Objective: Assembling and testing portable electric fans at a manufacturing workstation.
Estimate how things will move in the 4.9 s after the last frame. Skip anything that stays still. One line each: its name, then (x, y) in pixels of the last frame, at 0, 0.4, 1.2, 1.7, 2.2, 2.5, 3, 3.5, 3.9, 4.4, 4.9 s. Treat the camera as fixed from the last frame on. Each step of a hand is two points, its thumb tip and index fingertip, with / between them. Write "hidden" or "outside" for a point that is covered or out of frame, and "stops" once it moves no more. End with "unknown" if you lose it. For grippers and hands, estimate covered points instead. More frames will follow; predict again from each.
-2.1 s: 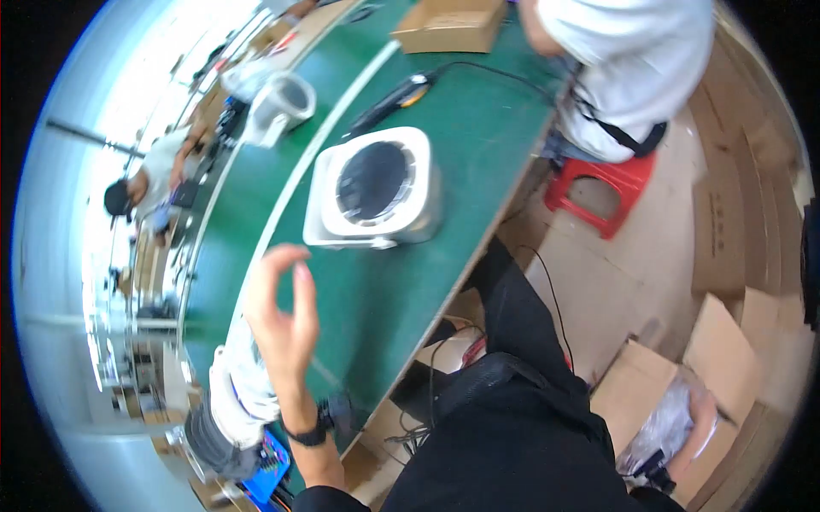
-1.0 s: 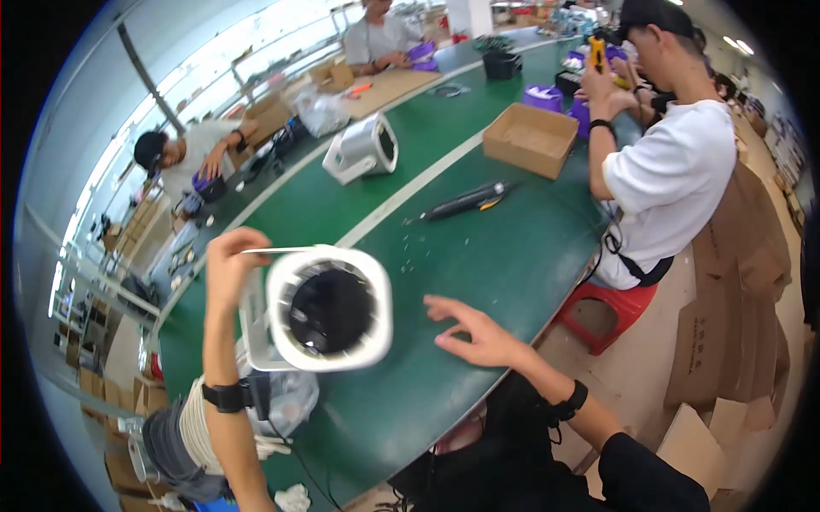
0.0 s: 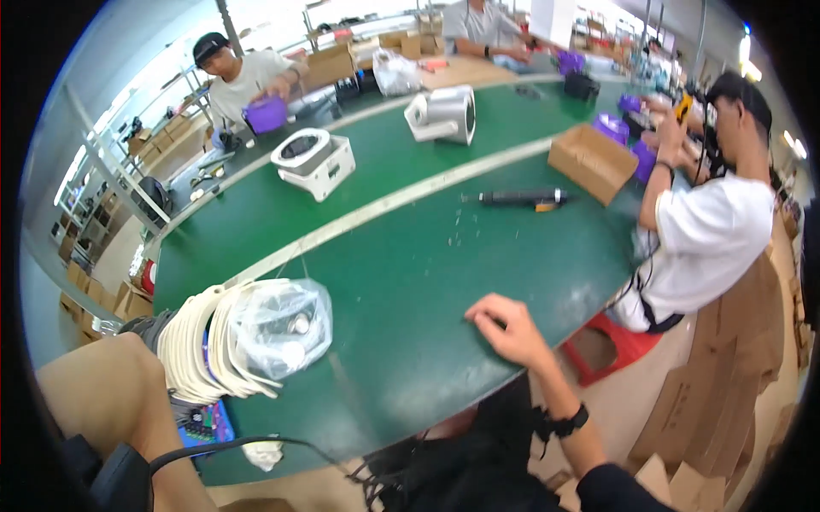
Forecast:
purple fan body with circuit board: (265, 115) (265, 115) (256, 165) (380, 281) (431, 316) (448, 332) (446, 325) (446, 325) (434, 319) (422, 295) (422, 294)
black and orange electric screwdriver: (523, 198) (523, 198) (523, 198) (533, 202) (546, 233) (510, 343) (487, 392) (631, 308) (581, 219) (510, 242) (512, 235)
left hand: (190, 192)/(197, 177) (216, 137)/(222, 133) (245, 146)/(240, 147) (283, 220)/(281, 223) (413, 352)/(417, 332) (432, 409)/(447, 351) (467, 417)/(465, 369) (470, 463)/(481, 449) (438, 376)/(456, 328) (442, 353)/(427, 266) (445, 342)/(422, 266)
right hand: (483, 314)/(478, 314) (496, 308)/(489, 307) (493, 313)/(486, 314) (540, 217)/(545, 193) (565, 243)/(559, 261) (545, 426)/(526, 376) (536, 499)/(555, 448) (647, 280)/(628, 253) (671, 170)/(564, 123) (521, 150)/(459, 121) (531, 155)/(461, 143)

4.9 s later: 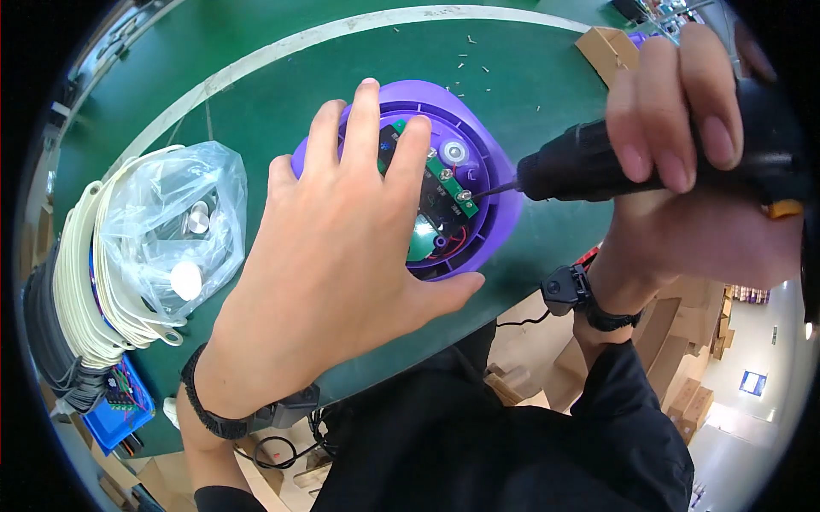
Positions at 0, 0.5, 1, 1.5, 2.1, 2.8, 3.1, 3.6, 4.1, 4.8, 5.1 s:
purple fan body with circuit board: (410, 182) (407, 181) (411, 184) (415, 178) (444, 196) (429, 188) (452, 199) (441, 172) stops
black and orange electric screwdriver: (673, 151) (668, 151) (671, 157) (683, 89) (774, 181) (739, 174) (675, 31) (558, 3) (547, 25) (558, 38) outside
left hand: (431, 263)/(408, 126) (433, 262)/(410, 125) (433, 263)/(410, 126) (444, 256)/(411, 120) (457, 199)/(458, 178) (402, 222)/(376, 81) (429, 250)/(394, 101) (427, 228)/(390, 107) (424, 225)/(400, 107) (436, 221)/(391, 94) (438, 222)/(396, 89)

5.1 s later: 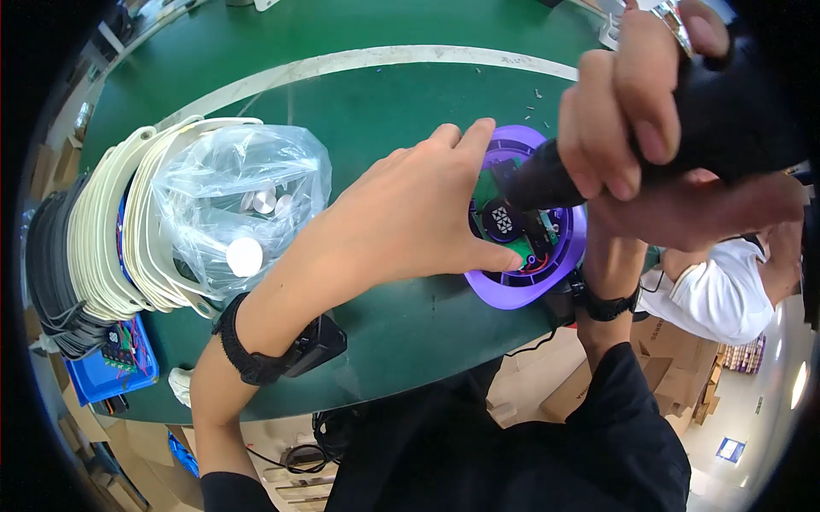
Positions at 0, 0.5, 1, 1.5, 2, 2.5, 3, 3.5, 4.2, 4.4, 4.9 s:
purple fan body with circuit board: (518, 218) (504, 218) (513, 216) (499, 210) (502, 220) (409, 139) (493, 168) (499, 164) stops
black and orange electric screwdriver: (666, 128) (674, 149) (728, 229) (608, 217) (602, 217) (671, 226) (653, 179) (649, 186) (640, 184) (641, 192) (646, 179)
left hand: (500, 255)/(485, 132) (446, 215)/(463, 185) (456, 208)/(458, 192) (441, 205)/(440, 189) (529, 193)/(539, 141) (356, 136)/(365, 125) (489, 194)/(529, 137) (490, 195)/(531, 143) (494, 198)/(522, 147) (491, 199)/(515, 148) (498, 196)/(519, 142)

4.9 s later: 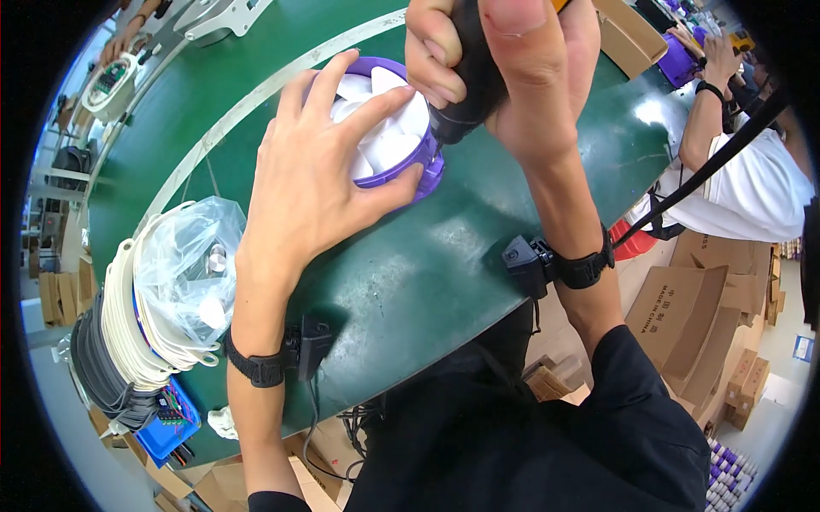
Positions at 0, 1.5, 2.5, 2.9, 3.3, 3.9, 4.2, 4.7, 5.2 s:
purple fan body with circuit board: (377, 134) (389, 133) (364, 134) (351, 158) (350, 157) (347, 162) (341, 168) (328, 179) (310, 200)
black and orange electric screwdriver: (477, 58) (531, 55) (550, 20) (572, 23) (555, 0) outside outside outside outside
left hand: (397, 167)/(391, 100) (404, 145)/(395, 53) (391, 137)/(332, 64) (350, 202)/(360, 78) (351, 203)/(362, 78) (345, 203)/(357, 84) (341, 209)/(354, 106) (321, 221)/(335, 93) (322, 191)/(319, 163)
right hand: outside outside outside outside (601, 29)/(447, 0) (443, 7)/outside outside outside outside

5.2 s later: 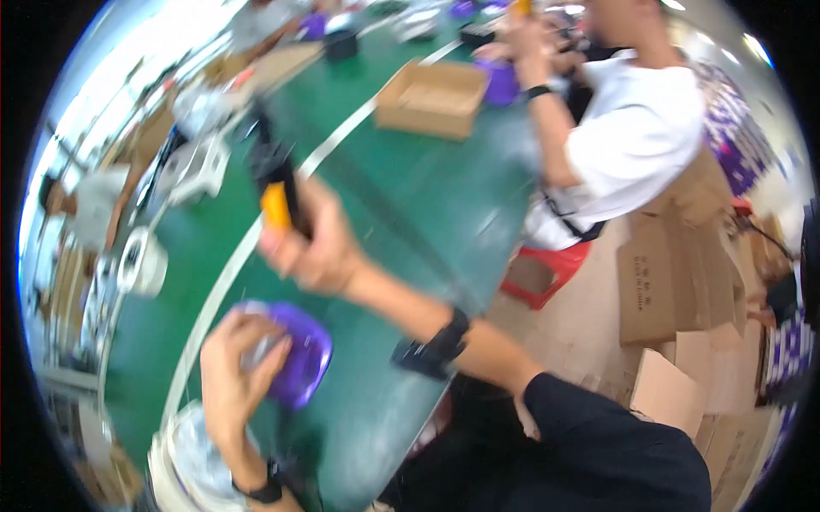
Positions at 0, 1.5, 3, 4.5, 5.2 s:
purple fan body with circuit board: (282, 352) (301, 295) hidden (304, 289) (306, 291)
black and orange electric screwdriver: (277, 192) (317, 158) (334, 169) (334, 164) (312, 173)
left hand: (287, 344)/(277, 327) (313, 294)/(286, 248) unknown
right hand: (258, 232)/(264, 196) (291, 191)/(293, 142) (336, 185)/(300, 162) (345, 199)/(301, 180) (296, 234)/(278, 190)

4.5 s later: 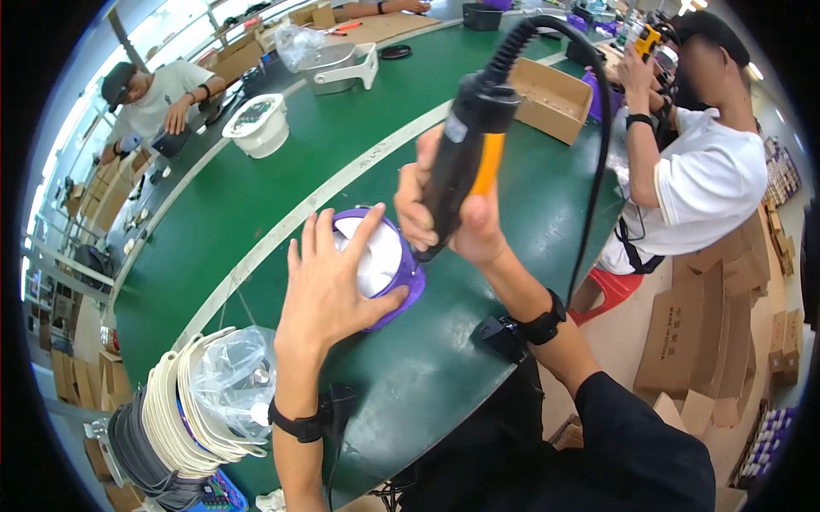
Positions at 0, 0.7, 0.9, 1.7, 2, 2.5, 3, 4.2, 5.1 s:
purple fan body with circuit board: (372, 266) (371, 274) (359, 274) (387, 273) (402, 287) (383, 281) (377, 282) (304, 279) (294, 149)
black and orange electric screwdriver: (464, 160) (432, 160) (476, 151) (495, 165) (476, 169) (473, 174) (474, 172) (475, 181) (492, 183)
left hand: (398, 294)/(375, 208) (400, 273)/(361, 199) (392, 272)/(359, 200) (378, 254)/(355, 190) (354, 312)/(378, 251) (367, 281)/(379, 248) (327, 312)/(346, 236) (299, 299)/(262, 227) (307, 323)/(305, 269)
right hand: (475, 212)/(412, 160) (400, 230)/(381, 162) (450, 200)/(433, 142) (495, 130)/(494, 147) (482, 141)/(488, 158) (480, 143)/(490, 159) (481, 144)/(491, 160) (482, 147)/(488, 157) (497, 147)/(518, 136)

